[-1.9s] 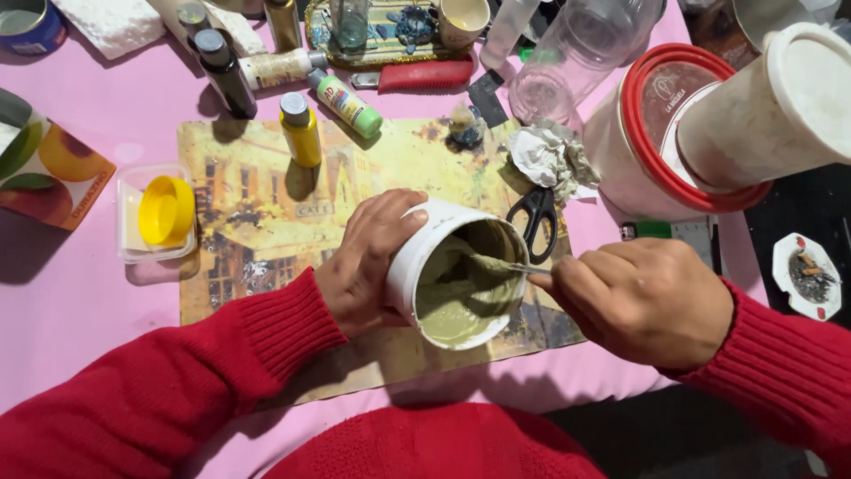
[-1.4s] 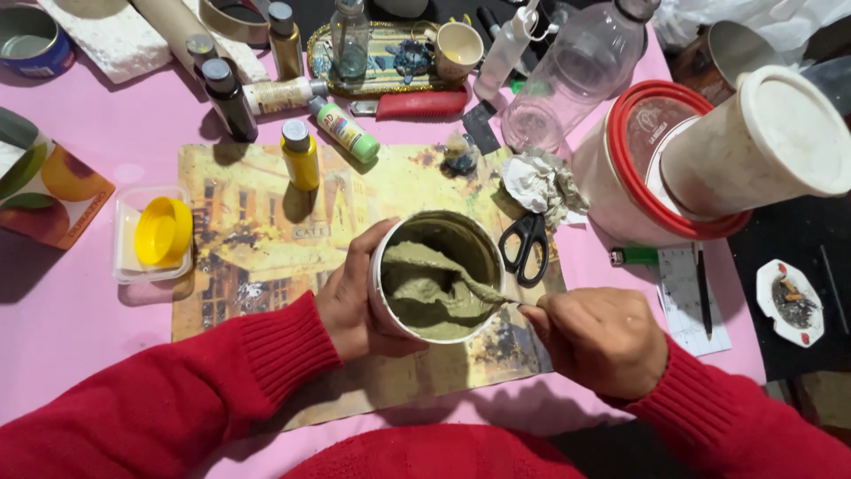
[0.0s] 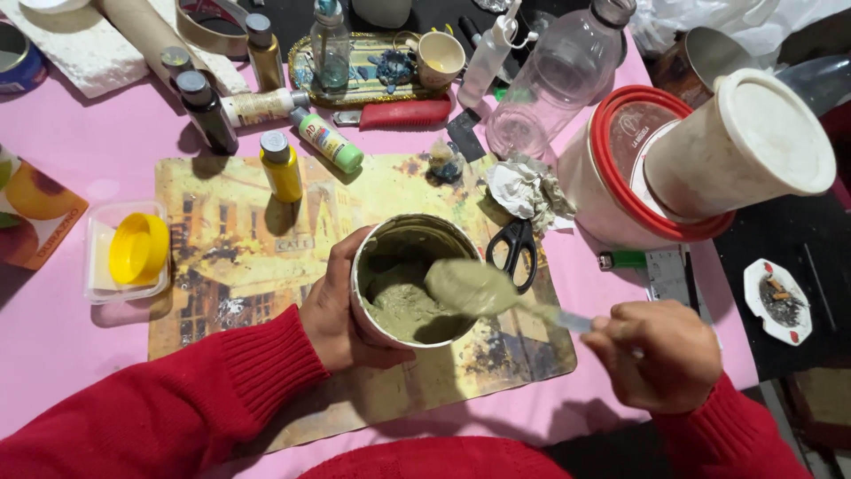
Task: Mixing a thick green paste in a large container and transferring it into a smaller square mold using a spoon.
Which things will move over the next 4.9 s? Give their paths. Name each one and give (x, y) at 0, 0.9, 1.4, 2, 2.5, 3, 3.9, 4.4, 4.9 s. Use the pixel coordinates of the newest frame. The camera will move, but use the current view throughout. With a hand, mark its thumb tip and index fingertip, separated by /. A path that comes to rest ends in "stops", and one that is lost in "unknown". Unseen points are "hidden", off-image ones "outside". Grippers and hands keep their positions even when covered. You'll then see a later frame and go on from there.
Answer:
white tub of green paste: (416, 282) (415, 282) (415, 280) (419, 281) (415, 279) (431, 299) (438, 303) (448, 320) (442, 308)
metal spoon: (525, 305) (516, 319) (517, 297) (552, 273) (506, 307) (511, 279) (513, 310) (495, 320) (467, 290)
left hand: (354, 228)/(414, 244) (355, 230)/(413, 246) (341, 230)/(410, 242) (355, 227)/(416, 248) (401, 355)/(360, 229) (413, 360)/(380, 249) (417, 366)/(389, 253) (436, 379)/(413, 271) (430, 368)/(399, 257)
right hand: (581, 326)/(611, 336) (564, 333)/(580, 350) (588, 312)/(613, 333) (648, 287)/(671, 301) (605, 354)/(636, 332) (588, 322)/(618, 315) (587, 341)/(617, 332) (498, 338)/(510, 325) (506, 307)/(509, 291)

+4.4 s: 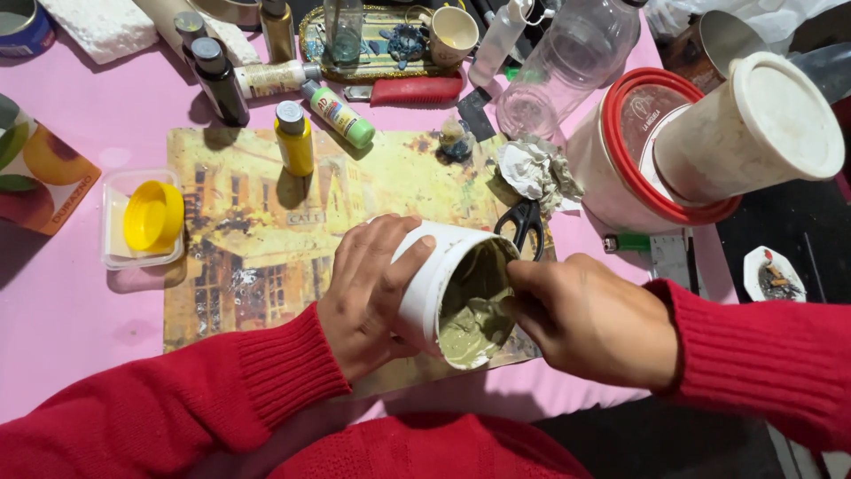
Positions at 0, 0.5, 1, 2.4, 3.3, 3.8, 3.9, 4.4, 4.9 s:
white tub of green paste: (459, 293) (452, 281) (459, 293) (448, 222) stops
metal spoon: (503, 295) (477, 265) (477, 289) (534, 198) (500, 170) (487, 168) (492, 174) (492, 181) (481, 193)
left hand: (443, 350)/(427, 242) (438, 340)/(413, 228) (439, 349)/(429, 242) (429, 316)/(406, 170) (435, 297)/(404, 171) (435, 298)/(403, 172) (436, 297)/(403, 171) (434, 299)/(402, 171) (420, 289)/(399, 166)
right hand: (506, 313)/(517, 301) (515, 282)/(518, 267) (491, 310)/(501, 300) (598, 215)/(621, 218) (513, 158)/(561, 146) (503, 162)/(541, 155) (507, 156)/(535, 148) (511, 163)/(540, 164) (509, 199)/(516, 178)

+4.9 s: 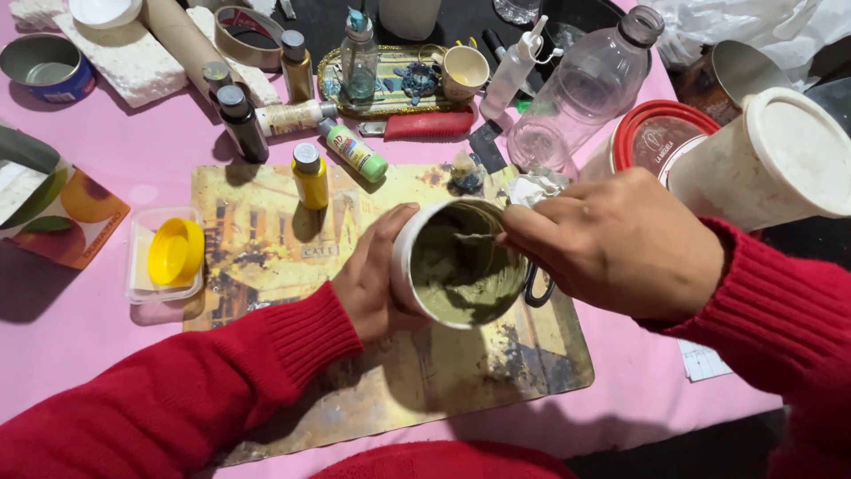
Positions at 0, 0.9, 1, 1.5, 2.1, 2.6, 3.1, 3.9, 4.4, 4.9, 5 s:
white tub of green paste: (461, 263) (450, 224) (450, 222) (445, 214) stops
metal spoon: (489, 238) (513, 239) (514, 223) (515, 200) (513, 200) (521, 194) (531, 185) (542, 176) stops
cut juice carton mold with peach print: (53, 200) (53, 200) (53, 200) (53, 200) (53, 200) (16, 195) (233, 311) (453, 332) stops
cut red tomato carton mold: hidden outside outside outside outside outside outside outside outside (25, 116) (81, 109)
left hand: (430, 326)/(410, 207) (436, 301)/(406, 176) (437, 297)/(411, 175) (311, 315)/(233, 226) (84, 274)/outside (78, 230)/outside (292, 391)/(229, 319) (283, 214)/(184, 158) unknown
right hand: (517, 244)/(523, 224) (564, 238)/(570, 259) (566, 220)/(566, 242) (570, 171)/(550, 191) (585, 159)/(553, 184) (606, 151)/(569, 176) (624, 143)/(582, 171) (643, 137)/(600, 164) (637, 141)/(594, 167) (642, 137)/(600, 165) (644, 137)/(602, 165)

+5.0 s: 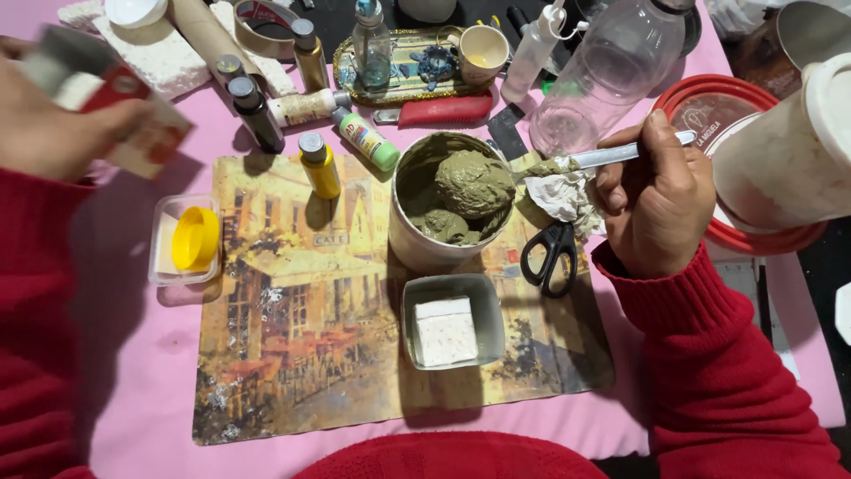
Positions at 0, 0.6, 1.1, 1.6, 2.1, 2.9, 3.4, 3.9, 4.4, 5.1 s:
metal spoon: (558, 165) (558, 168) (561, 166) (599, 244) (575, 255) (578, 259) (554, 282) (572, 327) (545, 345) (536, 365)
cut red tomato carton mold: (109, 104) (168, 141) (160, 143) stops
left hand: (131, 105)/(100, 78) (202, 143)/(78, 60) (420, 410)/(358, 256) (441, 371)/(421, 287) (439, 385)/(388, 272) (432, 371)/(442, 327) (432, 373)/(441, 340) (430, 371)/(437, 347) stops
right hand: (667, 115)/(619, 147) (660, 117)/(613, 150) (672, 116)/(622, 149) (734, 172)/(666, 213) (694, 182)/(633, 225) (715, 206)/(644, 254) (682, 276)/(621, 276) (727, 367)/(662, 331) (643, 429)/(611, 369) (625, 413)/(600, 381)

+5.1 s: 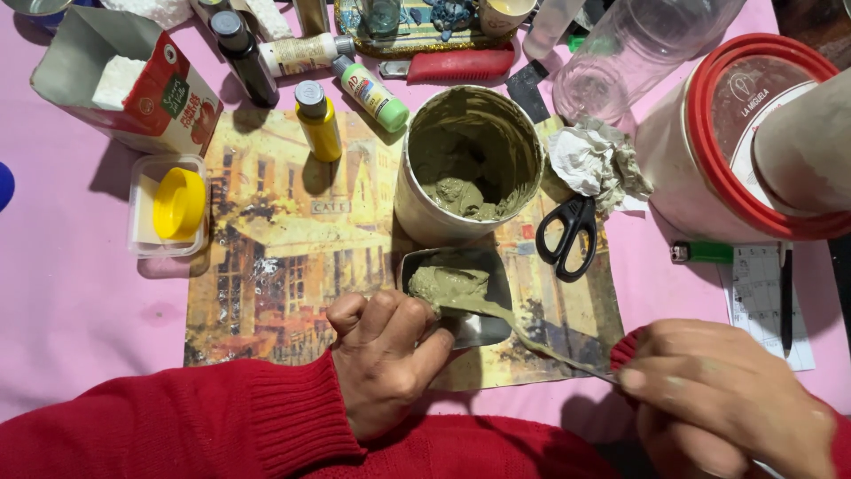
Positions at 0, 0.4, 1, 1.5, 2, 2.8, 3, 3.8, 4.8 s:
metal spoon: (558, 357) (553, 342) (549, 345) (535, 345) (534, 343) (551, 135) (505, 168) (587, 124) (583, 312)
right hand: (659, 416)/(631, 379) (623, 406)/(614, 345) (644, 454)/(611, 364) (615, 458)/(591, 367) (582, 429)/(584, 356) (552, 150)/(547, 155) (520, 143)/(524, 155) (694, 68)/(652, 102) (738, 370)/(693, 324)

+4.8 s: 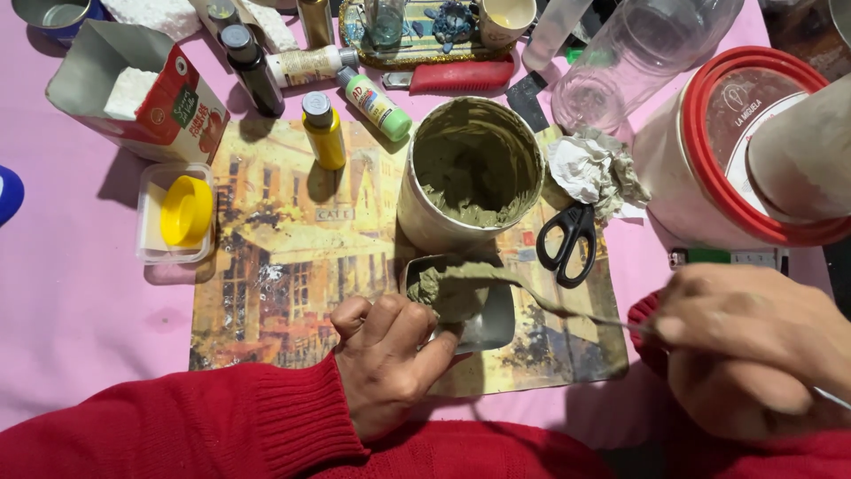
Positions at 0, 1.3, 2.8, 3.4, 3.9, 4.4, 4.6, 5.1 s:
metal spoon: (585, 315) (555, 335) (558, 334) (557, 347) (558, 353) (555, 357) (565, 338) (547, 353)
left hand: (438, 363)/(452, 332) (435, 364)/(451, 332) (441, 365)/(453, 331) (438, 366)/(450, 337) (435, 366)/(447, 337) (434, 365)/(451, 331) (437, 363)/(456, 326) (412, 365)/(412, 341)
right hand: (737, 371)/(693, 326) (642, 431)/(609, 341) (647, 425)/(613, 336) (647, 427)/(611, 349) (640, 427)/(617, 357) (654, 449)/(614, 366) (632, 418)/(609, 340) (660, 462)/(600, 363)

